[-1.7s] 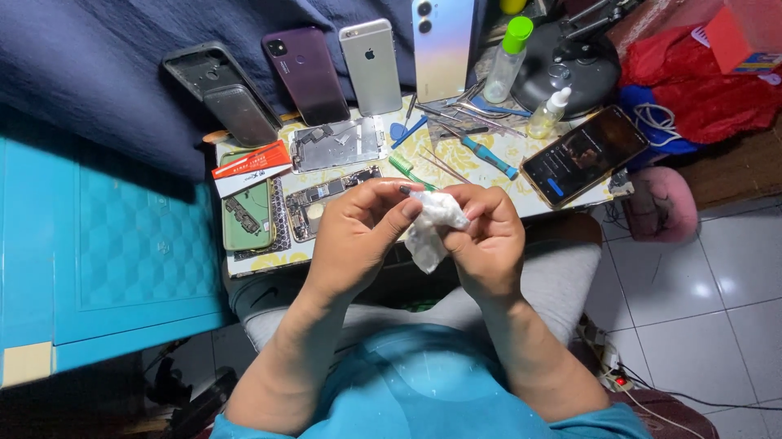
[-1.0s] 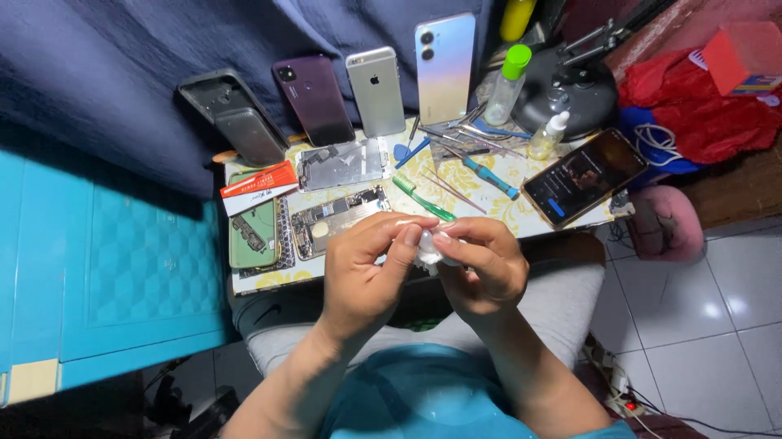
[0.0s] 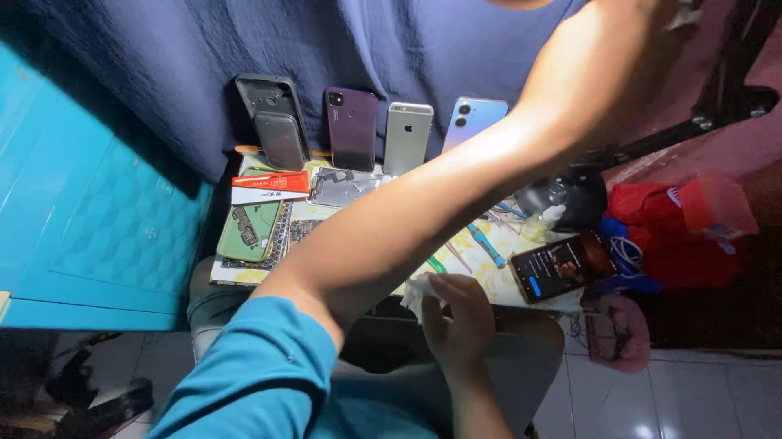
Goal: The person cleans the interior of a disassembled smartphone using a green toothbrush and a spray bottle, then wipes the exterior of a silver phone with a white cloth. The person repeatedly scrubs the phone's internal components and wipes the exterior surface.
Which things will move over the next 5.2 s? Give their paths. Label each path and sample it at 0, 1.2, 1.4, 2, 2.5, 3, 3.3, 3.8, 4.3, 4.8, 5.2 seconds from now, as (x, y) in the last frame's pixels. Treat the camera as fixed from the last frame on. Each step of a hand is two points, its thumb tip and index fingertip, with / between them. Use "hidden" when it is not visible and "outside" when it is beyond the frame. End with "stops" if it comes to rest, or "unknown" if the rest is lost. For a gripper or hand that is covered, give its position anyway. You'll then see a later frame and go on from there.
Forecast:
white cloth: (418, 294) (484, 324) (504, 310) (343, 297) (383, 271) (388, 267) (348, 259) (385, 238) (331, 235) (340, 242) (348, 248)
opened silver phone body: (305, 232) (305, 232) (305, 232) (305, 232) (305, 232) (333, 233) (293, 198) (267, 208) (273, 225) (279, 237) (270, 240)
left hand: (686, 29)/outside outside (648, 36)/outside (343, 285)/(347, 302) (329, 273)/(327, 218) (328, 262)/(338, 209) (296, 239)/(288, 165) (273, 246)/(258, 176) (273, 262)/(275, 197) (275, 272)/(278, 205) (257, 277)/(278, 212)
right hand: (428, 292)/(428, 281) (502, 329)/(500, 313) (524, 312)/(527, 302) (345, 324)/(360, 301) (401, 276)/(394, 266) (405, 277)/(399, 271) (370, 284)/(360, 257) (401, 260)/(401, 249) (342, 252)/(344, 233) (355, 270)/(346, 261) (347, 259)/(347, 237)

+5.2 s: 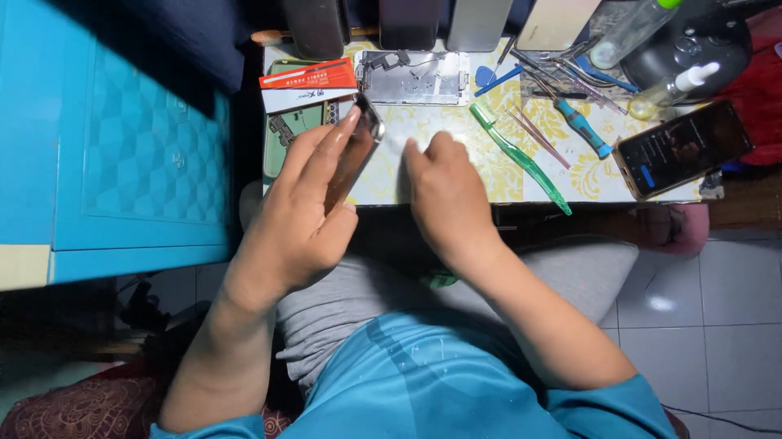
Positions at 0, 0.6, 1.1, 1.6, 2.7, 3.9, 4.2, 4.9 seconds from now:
white cloth: (422, 159) (440, 169) (458, 184) (378, 191) (397, 152) (393, 127) (395, 125) (400, 119)
opened silver phone body: (352, 155) (365, 217) (396, 229) (386, 224) (393, 226) (412, 169) (404, 171) (405, 165)
left hand: (339, 203)/(354, 116) (355, 234)/(360, 144) (392, 244)/(397, 152) (389, 247)/(403, 160) (384, 238)/(409, 163) (406, 183)/(426, 109) (406, 175)/(433, 96) (389, 196)/(413, 113)
right hand: (419, 171)/(415, 144) (454, 171)/(439, 165) (472, 186)/(459, 163) (397, 190)/(386, 183) (423, 166)/(412, 158) (423, 149)/(412, 137) (425, 92)/(415, 76) (440, 108)/(425, 104)

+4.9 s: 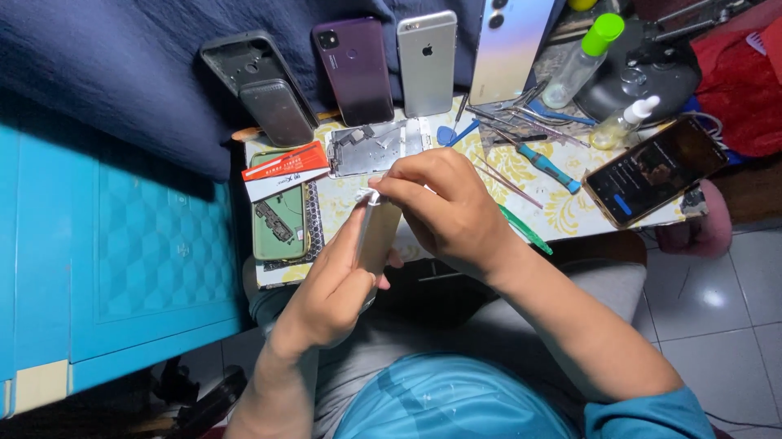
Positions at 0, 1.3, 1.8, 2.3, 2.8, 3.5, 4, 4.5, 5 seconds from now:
white cloth: (368, 195) hidden (556, 57) stops
opened silver phone body: (378, 238) (392, 211) stops
green toothbrush: (518, 224) (518, 224) (495, 194) (451, 213) (452, 228) (423, 216) (439, 210) (452, 205) (561, 243)
left hand: (362, 274)/(374, 193) (418, 240)/(411, 174) (420, 237)/(410, 180) (418, 234)/(383, 175) (418, 235)/(373, 173) (414, 234)/(402, 202) (414, 234)/(403, 204) (415, 233)/(405, 202) (457, 228)/(447, 189)
right hand: (392, 191)/(377, 191) (596, 49)/(609, 55) (513, 220)/(523, 214) (481, 256)/(464, 223) (481, 272)/(465, 231) (453, 251)/(444, 225) (462, 248)/(452, 224) (473, 248)/(464, 221) (551, 271)/(558, 235)

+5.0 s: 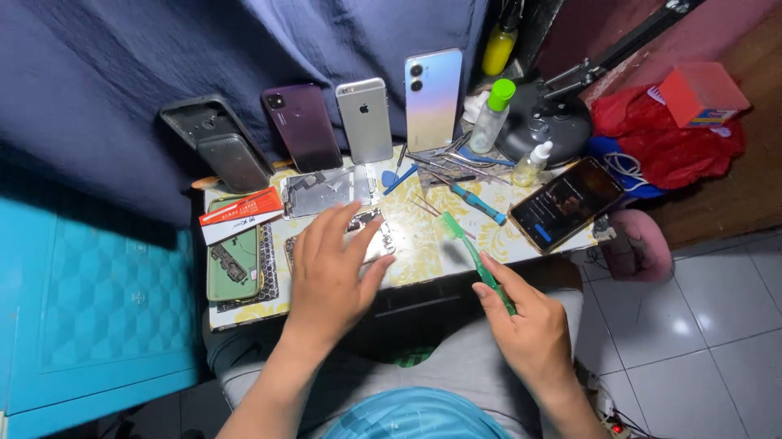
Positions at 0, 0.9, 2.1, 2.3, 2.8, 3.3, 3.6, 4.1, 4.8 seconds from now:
green toothbrush: (479, 262) (500, 267) (352, 310) (350, 310) (396, 261) (471, 289) (497, 287) (472, 274) (383, 251)
clear spray bottle with green cap: (491, 117) (397, 219) (289, 294) (289, 294) (315, 267) (504, 104) (491, 116) (490, 122) (490, 122)
left hand: (392, 255)/(380, 220) (436, 232)/(399, 197) (307, 305)/(304, 279) (302, 304)/(302, 280) (343, 270)/(349, 240) (521, 111)/(542, 61) (512, 117)/(524, 68) (410, 184)/(420, 173) (345, 268)/(322, 222)
right hand: (479, 290)/(484, 258) (513, 297)/(500, 274) (373, 330)/(355, 306) (371, 328)/(353, 306) (416, 286)/(400, 262) (490, 320)/(473, 290) (514, 318)/(498, 289) (487, 309)/(480, 274) (407, 286)/(396, 254)

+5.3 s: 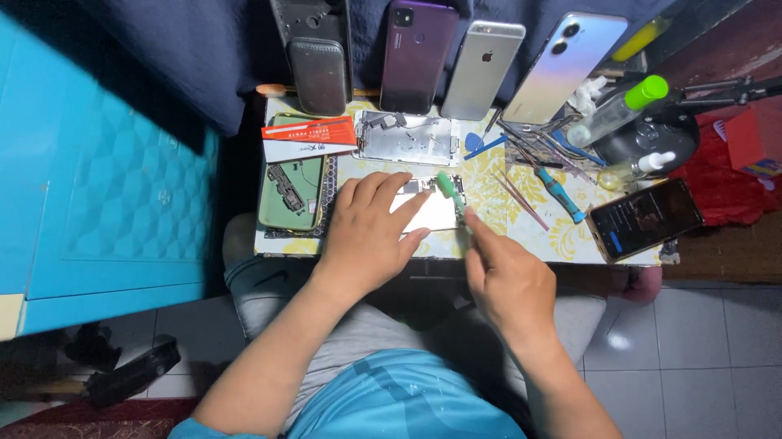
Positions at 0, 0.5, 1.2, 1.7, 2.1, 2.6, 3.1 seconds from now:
green toothbrush: (463, 211) (452, 214) (471, 209) (489, 236) (493, 259) (488, 252) (484, 249)
right hand: (471, 254)/(467, 222) (471, 252)/(466, 221) (487, 247)/(480, 221) (512, 283)/(500, 245) (514, 295)/(503, 257) (512, 287)/(497, 253) (505, 287)/(494, 254)

